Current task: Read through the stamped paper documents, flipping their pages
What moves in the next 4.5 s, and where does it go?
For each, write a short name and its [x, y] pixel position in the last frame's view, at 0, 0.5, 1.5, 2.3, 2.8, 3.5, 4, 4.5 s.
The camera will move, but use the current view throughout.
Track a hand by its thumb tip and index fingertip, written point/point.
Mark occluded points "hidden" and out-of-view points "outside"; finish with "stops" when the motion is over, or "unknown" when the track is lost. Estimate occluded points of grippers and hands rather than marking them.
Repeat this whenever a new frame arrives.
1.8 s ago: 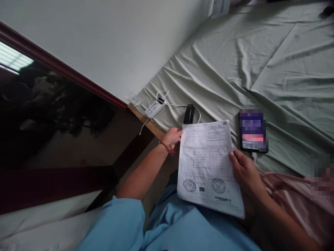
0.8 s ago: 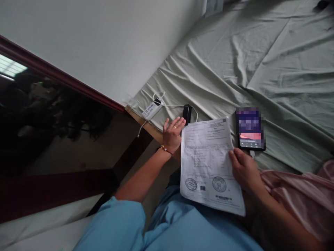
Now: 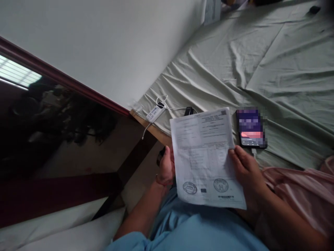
stamped white paper documents: [205, 158] [203, 145] [200, 142] stops
left hand: [168, 145]/[183, 145] [179, 144]/[181, 153] [180, 141]/[181, 149] [180, 141]/[181, 148] [181, 140]/[183, 145] unknown
right hand: [228, 150]/[228, 158] [230, 148]/[229, 145] [226, 157]/[221, 153] [227, 156]/[224, 154] [228, 157]/[223, 155] [227, 156]/[222, 155] [225, 157]/[220, 155] [227, 152]/[227, 143]

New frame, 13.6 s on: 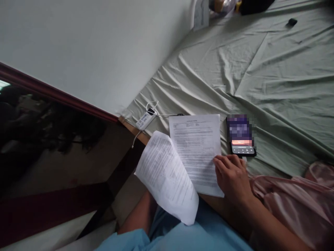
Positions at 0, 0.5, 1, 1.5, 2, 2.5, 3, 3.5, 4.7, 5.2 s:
stamped white paper documents: [189, 160] [188, 158] [195, 154] [195, 155] [191, 158] [200, 175] [199, 182] [197, 182] [202, 181] [201, 184]
right hand: [218, 164]/[211, 162] [190, 215]/[178, 195] [224, 161]/[227, 151] [216, 164]/[214, 163] [214, 162]/[222, 146] [218, 160]/[210, 162] [212, 163]/[206, 167] [213, 165]/[207, 166] [219, 160]/[213, 158] [218, 160]/[220, 171]

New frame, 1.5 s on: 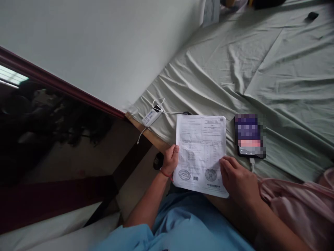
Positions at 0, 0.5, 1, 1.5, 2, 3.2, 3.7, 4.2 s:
stamped white paper documents: [201, 153] [197, 157] [205, 174] [204, 180] [203, 181] [208, 180] [206, 183] [203, 178]
left hand: [177, 146]/[176, 155] [169, 151]/[169, 160] [177, 160]/[185, 161] [181, 153]/[189, 154] [177, 154]/[184, 153] [182, 145]/[188, 147] [186, 141]/[186, 144] [187, 139]/[183, 141]
right hand: [222, 164]/[220, 162] [221, 162]/[230, 146] [225, 160]/[216, 161] [219, 162]/[212, 167] [220, 164]/[213, 165] [226, 160]/[219, 158] [225, 160]/[226, 171] [224, 154]/[224, 163]

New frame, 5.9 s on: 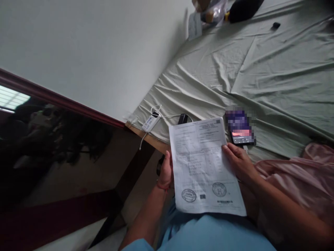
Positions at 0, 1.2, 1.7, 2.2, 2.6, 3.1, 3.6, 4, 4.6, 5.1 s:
stamped white paper documents: [204, 166] [195, 148] [197, 150] stops
left hand: [168, 149]/[183, 150] [176, 143]/[181, 148] [177, 144]/[176, 155] stops
right hand: [221, 147]/[219, 153] [218, 157]/[212, 149] [220, 155]/[218, 155] stops

